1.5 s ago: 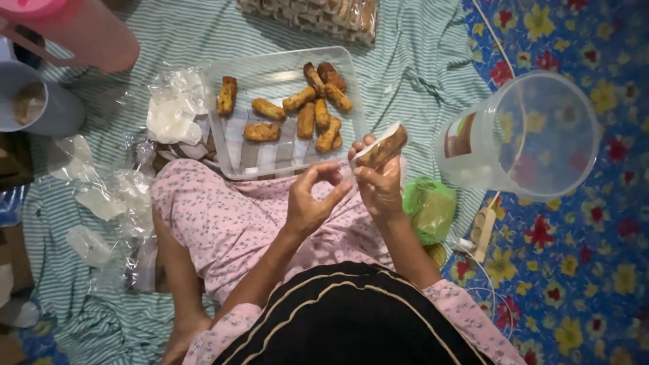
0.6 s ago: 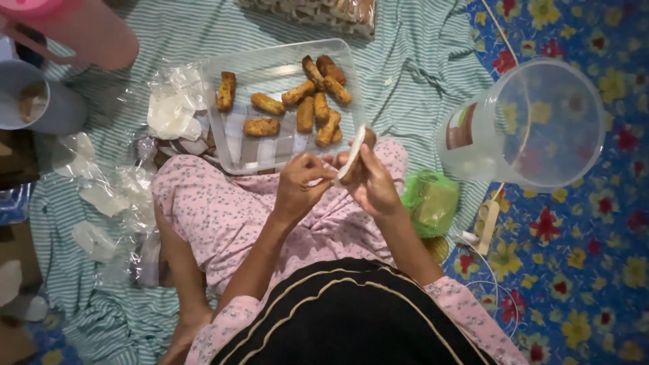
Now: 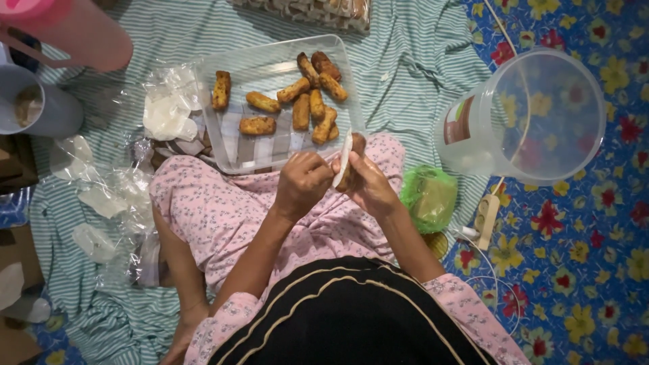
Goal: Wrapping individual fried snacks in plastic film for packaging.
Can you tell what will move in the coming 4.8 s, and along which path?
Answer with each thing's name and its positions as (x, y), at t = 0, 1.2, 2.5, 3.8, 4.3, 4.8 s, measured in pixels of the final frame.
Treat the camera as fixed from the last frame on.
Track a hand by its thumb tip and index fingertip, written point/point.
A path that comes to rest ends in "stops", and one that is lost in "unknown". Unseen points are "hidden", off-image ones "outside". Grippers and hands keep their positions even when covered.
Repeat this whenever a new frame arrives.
fried snack in clear plastic wrapper: (349, 161) (364, 143) (346, 191) (361, 242) (356, 254) (358, 252)
left hand: (334, 161)/(328, 176) (330, 168)/(327, 156) (72, 205)/(58, 201) (84, 233)/(72, 230) (98, 234)/(93, 226) (187, 286)/(191, 276)
right hand: (355, 157)/(342, 162) (353, 164)/(366, 138) (340, 208)/(341, 180) (358, 259)/(353, 228) (351, 270)/(348, 246) (354, 268)/(354, 245)

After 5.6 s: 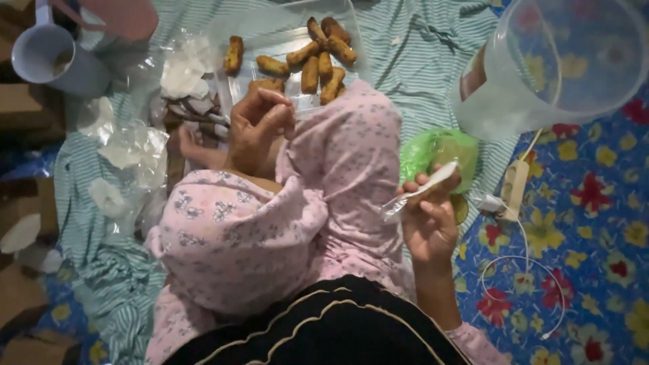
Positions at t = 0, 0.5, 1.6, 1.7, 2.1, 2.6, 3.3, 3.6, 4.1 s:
fried snack in clear plastic wrapper: (431, 188) (430, 176) (395, 174) (388, 169) (376, 142) (342, 115) (361, 113) (330, 66) (306, 47)
left hand: (283, 106)/(287, 103) (91, 50)/(94, 55) (194, 34)/(191, 36) (225, 44)/(224, 43) (303, 124)/(302, 113) (285, 115)/(286, 114) (270, 107)/(272, 111) (276, 85)/(276, 79) (254, 53)/(264, 54)
right hand: (423, 206)/(440, 167) (422, 197)/(439, 153) (387, 193)/(409, 154) (380, 187)/(403, 147) (368, 159)/(378, 133) (335, 133)/(342, 103) (357, 127)/(365, 100) (325, 82)/(330, 55) (300, 57)/(306, 37)

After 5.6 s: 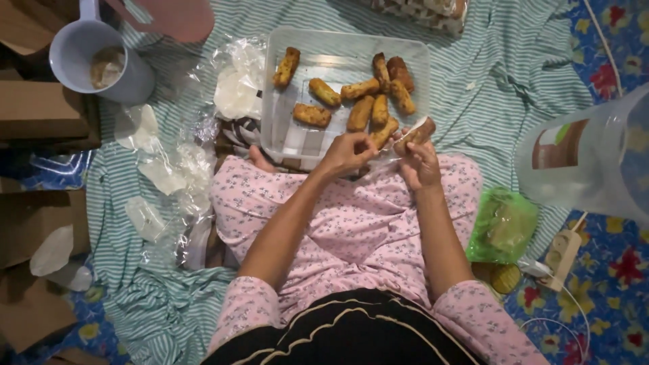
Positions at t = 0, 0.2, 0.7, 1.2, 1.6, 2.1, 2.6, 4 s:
right hand: (408, 144)/(416, 127) (410, 145)/(418, 129) (411, 145)/(420, 132) (411, 145)/(421, 132) (408, 145)/(417, 130) (394, 155)/(407, 135) (392, 155)/(407, 134) (414, 146)/(419, 132)

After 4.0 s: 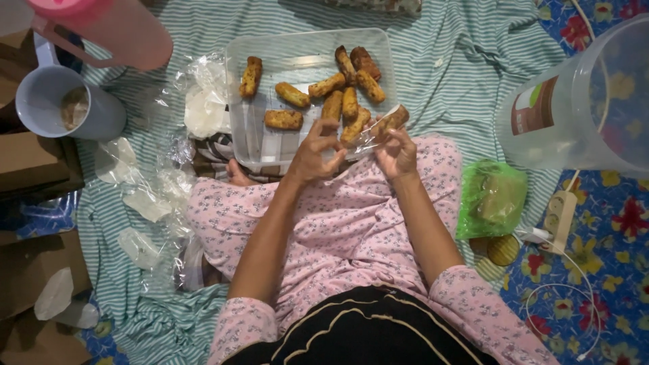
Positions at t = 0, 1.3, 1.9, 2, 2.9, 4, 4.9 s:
left hand: (346, 151)/(340, 151) (353, 156)/(348, 152) (352, 155)/(343, 158) (352, 155)/(342, 158) (346, 153)/(342, 151) (340, 136)/(334, 128) (327, 139)/(326, 133)
right hand: (389, 132)/(392, 117) (364, 144)/(384, 119) (363, 146)/(387, 115) (362, 146)/(387, 114) (359, 146)/(379, 113) stops

